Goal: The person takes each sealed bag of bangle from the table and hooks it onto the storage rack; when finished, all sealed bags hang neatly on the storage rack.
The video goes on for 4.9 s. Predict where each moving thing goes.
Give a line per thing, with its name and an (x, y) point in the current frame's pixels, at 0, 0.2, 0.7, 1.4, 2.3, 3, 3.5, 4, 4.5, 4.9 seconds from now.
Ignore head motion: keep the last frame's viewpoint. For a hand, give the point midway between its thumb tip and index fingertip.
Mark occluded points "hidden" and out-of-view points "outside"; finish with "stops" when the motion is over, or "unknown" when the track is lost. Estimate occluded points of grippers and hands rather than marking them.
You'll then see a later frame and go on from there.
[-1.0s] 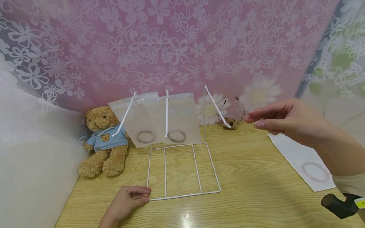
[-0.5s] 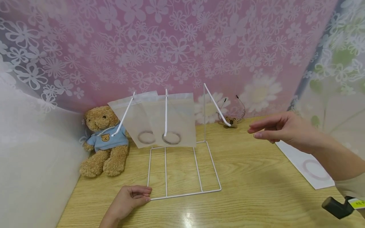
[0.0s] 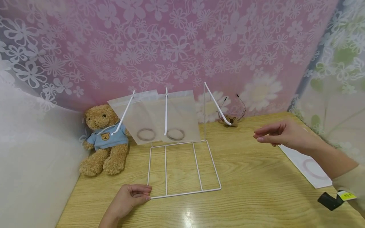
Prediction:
right hand: (262, 136) (264, 139) (272, 142) (285, 142) (303, 145) (308, 143) (314, 141) (315, 139) (317, 137) (319, 134)

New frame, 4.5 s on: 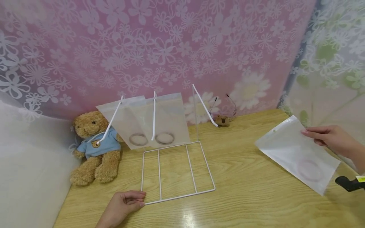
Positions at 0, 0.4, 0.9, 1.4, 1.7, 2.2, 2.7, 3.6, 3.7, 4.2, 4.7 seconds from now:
translucent sealed bag with pink bangle: (298, 155) (297, 155) (276, 143) (260, 145) (245, 148) (229, 143) (226, 139) (209, 123) (208, 122) (202, 117) (198, 117)
right hand: (304, 132) (306, 129) (302, 127) (288, 128) (274, 131) (256, 125) (252, 121) (232, 110) (230, 108) (223, 103) (222, 108)

